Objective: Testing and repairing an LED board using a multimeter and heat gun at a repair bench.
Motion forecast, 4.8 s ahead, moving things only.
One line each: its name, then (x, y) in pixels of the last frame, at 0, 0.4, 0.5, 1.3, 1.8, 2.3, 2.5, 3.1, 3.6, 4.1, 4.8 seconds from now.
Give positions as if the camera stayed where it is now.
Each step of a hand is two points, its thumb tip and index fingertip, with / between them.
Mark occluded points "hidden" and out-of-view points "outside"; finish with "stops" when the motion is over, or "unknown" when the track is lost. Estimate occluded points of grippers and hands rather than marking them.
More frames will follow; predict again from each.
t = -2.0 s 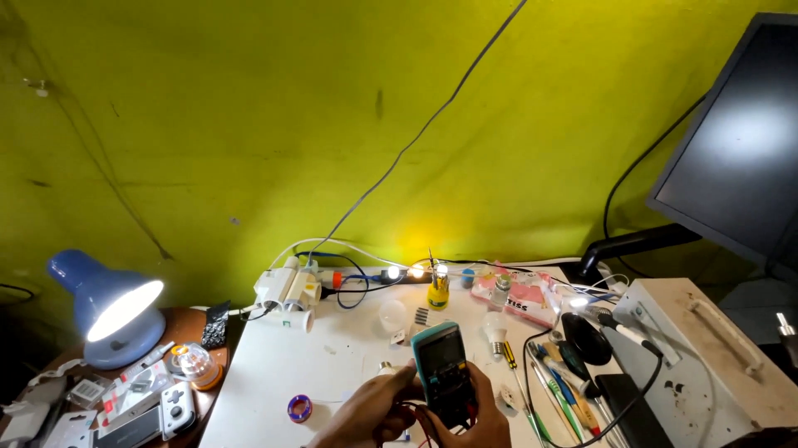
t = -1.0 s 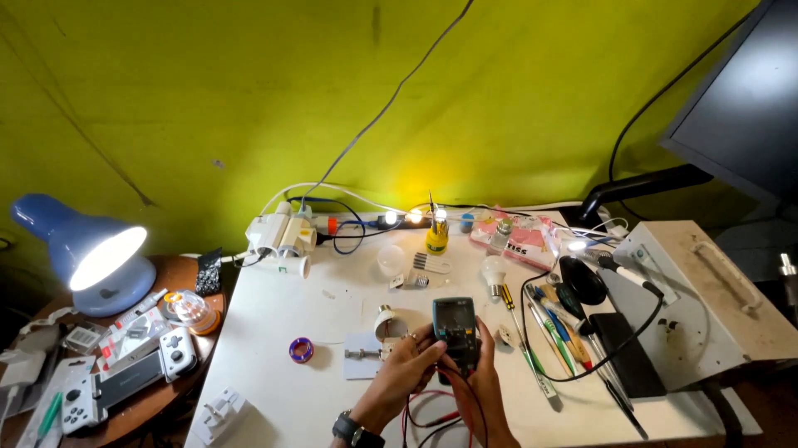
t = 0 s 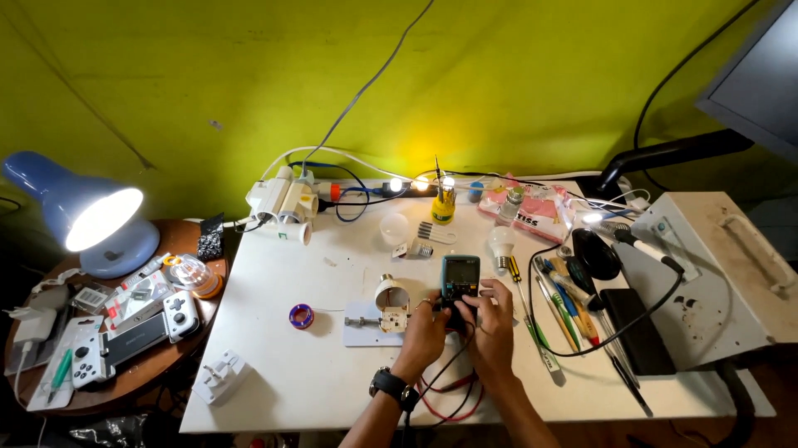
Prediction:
red test probe with lead: hidden (493, 392) (493, 392) (493, 392) (493, 392) (493, 392) (493, 392) (404, 430) (445, 415) outside (454, 345)
black test probe with lead: hidden hidden hidden hidden hidden hidden hidden hidden (451, 397) (411, 433) (332, 343)
left hand: (444, 310)/(449, 296) (444, 312)/(449, 304) (444, 312)/(449, 303) (448, 317)/(447, 304) (446, 318)/(443, 299) (434, 328)/(441, 314) (450, 369)/(463, 360) (451, 433)/(460, 412) (430, 418)/(429, 381) (383, 415)/(392, 411) (343, 339)/(353, 336)
right hand: (462, 305)/(466, 299) (459, 303)/(466, 311) (468, 301)/(470, 303) (494, 289)/(483, 284) (482, 291)/(481, 279) (496, 311)/(497, 297) (489, 356)/(481, 342) outside/(376, 446) (482, 390)/(464, 384) outside (461, 348)/(457, 338)

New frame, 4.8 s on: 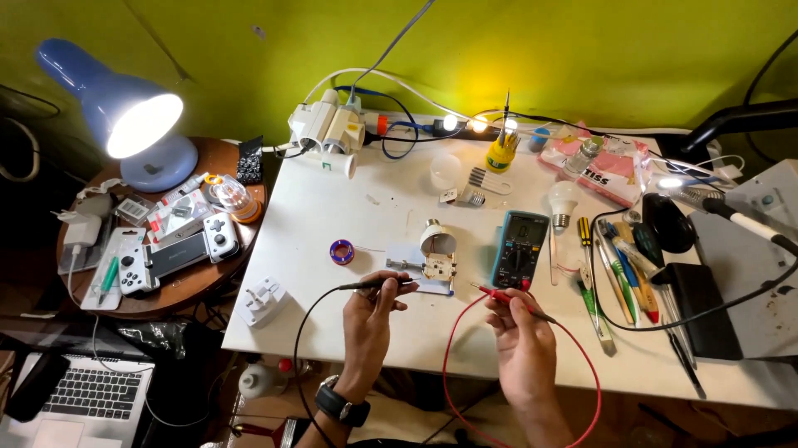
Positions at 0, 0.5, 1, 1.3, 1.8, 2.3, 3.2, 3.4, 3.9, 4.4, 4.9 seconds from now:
red test probe with lead: (514, 302) (471, 278) (468, 271) (448, 274) (436, 273) (436, 274) (445, 266) (448, 266) (448, 271) (450, 275) (480, 264)
black test probe with lead: (378, 284) (390, 270) (388, 261) (392, 250) (400, 239) (407, 227) (409, 222) (408, 221) (412, 225) (412, 225) (402, 240)
left hand: (391, 281)/(400, 279) (404, 267)/(410, 265) (401, 256)/(406, 258) (406, 245)/(412, 253) (412, 242)/(415, 246) (418, 237)/(410, 249) (423, 234)/(410, 250) (423, 233)/(411, 250) (423, 235)/(410, 251) (423, 235)/(408, 251) (416, 244)/(415, 251)
right hand: (514, 305)/(510, 294) (458, 287)/(460, 280) (458, 282)/(458, 275) (439, 282)/(447, 280) (428, 284)/(435, 280) (428, 282)/(434, 281) (427, 285)/(432, 283) (428, 283)/(433, 283) (428, 284)/(434, 283) (430, 284)/(435, 283) (451, 276)/(453, 268)

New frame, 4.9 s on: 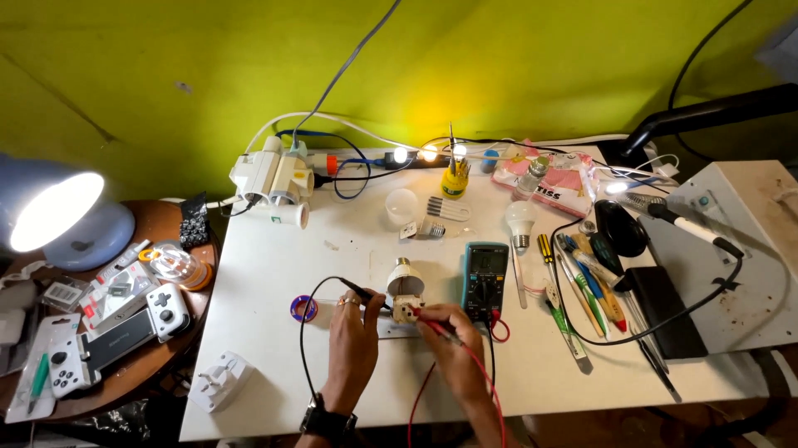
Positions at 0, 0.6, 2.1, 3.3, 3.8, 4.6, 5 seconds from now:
red test probe with lead: (440, 331) (429, 290) (409, 271) (505, 339) (540, 294) (524, 281) (523, 282)
black test probe with lead: (364, 295) (370, 323) (387, 344) (361, 327) (393, 322) (340, 330) (338, 330)
left hand: (378, 298)/(379, 303) (384, 321)/(386, 312) (397, 337)/(403, 322) (376, 323)/(385, 320) (406, 318)/(416, 319) (343, 324)/(354, 318) (342, 324)/(355, 320)
right hand: (418, 328)/(420, 318) (418, 292)/(415, 298) (398, 277)/(413, 287) (492, 337)/(483, 327) (521, 297)/(521, 276) (508, 279)/(509, 266) (508, 281)/(510, 267)

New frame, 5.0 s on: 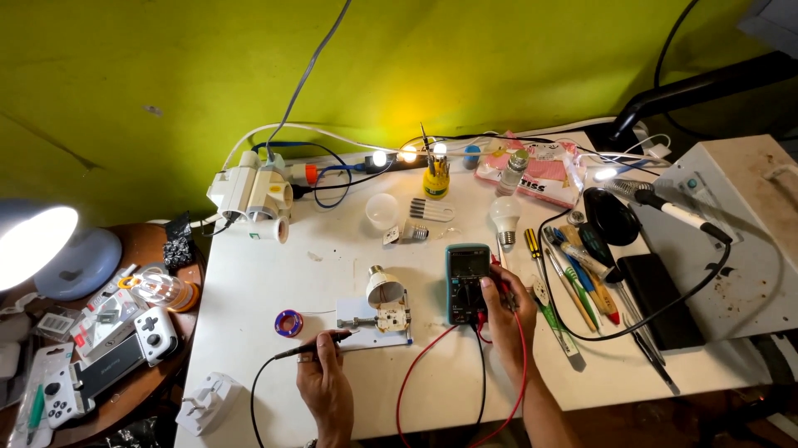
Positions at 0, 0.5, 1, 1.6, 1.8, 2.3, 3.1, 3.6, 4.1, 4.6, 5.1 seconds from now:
red test probe with lead: (503, 284) (501, 284) (503, 284) (501, 288) (501, 287) (522, 308) (414, 367) (412, 364) (408, 365) (407, 368) (432, 363)
black test probe with lead: (317, 345) (317, 346) (320, 343) (324, 345) (323, 344) (328, 343) (371, 306) (375, 295) (382, 284) (384, 284) (363, 305)
left hand: (320, 339)/(335, 333) (320, 339)/(334, 334) (328, 337)/(339, 333) (341, 338)/(346, 334) (338, 338)/(345, 334) (350, 336)/(354, 336) (387, 308)/(389, 309) (393, 303)/(385, 313) (391, 298)/(384, 311) (395, 297)/(386, 312) (382, 310)/(385, 311)
right hand: (486, 284)/(490, 268) (485, 284)/(488, 269) (486, 284)/(490, 268) (484, 286)/(487, 272) (485, 288)/(486, 273) (510, 304)/(512, 282) (407, 362)/(405, 340) (406, 363)/(406, 337) (404, 363)/(401, 336) (405, 363)/(402, 337) (425, 364)/(421, 338)

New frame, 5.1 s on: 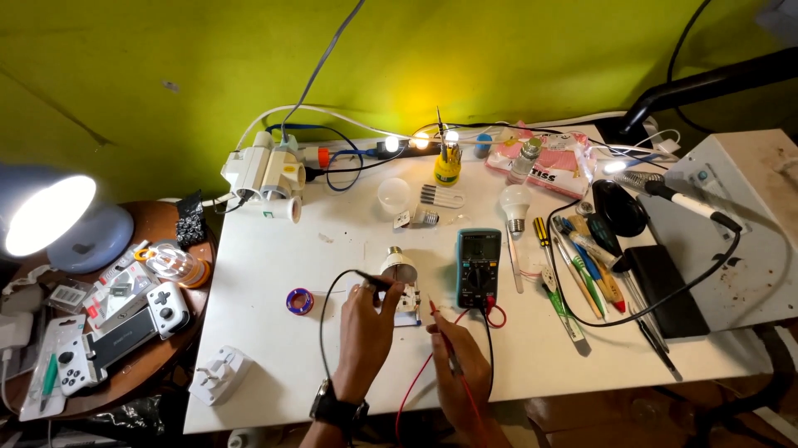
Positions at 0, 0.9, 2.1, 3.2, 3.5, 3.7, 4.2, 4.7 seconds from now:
red test probe with lead: (445, 339) (514, 264) (561, 301) (526, 346) (538, 358) (537, 361) (528, 375) (522, 379)
black test probe with lead: (378, 281) (331, 330) (337, 338) (422, 368) (417, 396) (415, 408) (408, 419) (405, 419)
loose rounded white LED board: (549, 279) (549, 279) hidden (487, 361) (486, 373) (484, 380) (470, 391) (465, 392)
left hand: (397, 286)/(399, 289) (352, 326)/(354, 321) (350, 330)/(357, 325) (438, 363)/(448, 357) (448, 383)/(451, 384) (449, 395)/(453, 391) (441, 406)/(454, 387) (440, 405)/(449, 386)
right hand: (439, 340)/(435, 315) (501, 262)/(500, 247) (551, 311)/(552, 286) (478, 380)/(495, 336) (476, 400)/(512, 346) (473, 409)/(514, 352) (457, 418)/(501, 370) (455, 417)/(492, 374)

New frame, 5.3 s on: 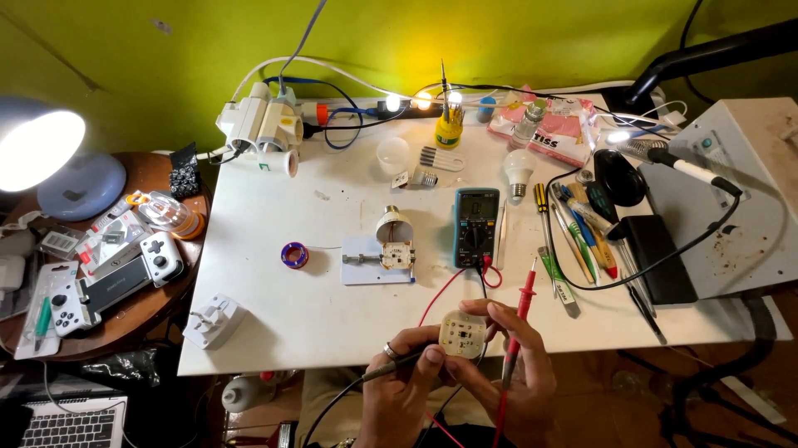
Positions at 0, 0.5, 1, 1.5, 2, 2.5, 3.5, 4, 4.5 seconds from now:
red test probe with lead: (520, 317) (520, 319) (540, 324) (566, 303) (554, 334) (543, 361) (583, 209) hidden hidden
black test probe with lead: (399, 361) (399, 366) (410, 368) (446, 329) (509, 317) (497, 332) (578, 217) hidden hidden
loose rounded white LED board: (463, 335) (462, 337) (489, 338) (514, 298) (513, 263) (433, 276) (317, 295) (310, 291) (307, 291)
left hand: (437, 348)/(448, 337) (437, 350)/(447, 339) (439, 359)/(449, 364) (466, 321)/(469, 293) (504, 276)/(515, 252) (457, 306)/(479, 280) (303, 288)/(315, 278) (301, 287)/(307, 272) (297, 286)/(293, 271)
right hand: (450, 358)/(494, 308) (451, 361)/(494, 311) (481, 366)/(518, 314) (503, 321)/(542, 286) (547, 359)/(532, 323) (532, 378)/(517, 346) (589, 227)/(560, 198) (445, 177)/(445, 150) (407, 181)/(412, 158)

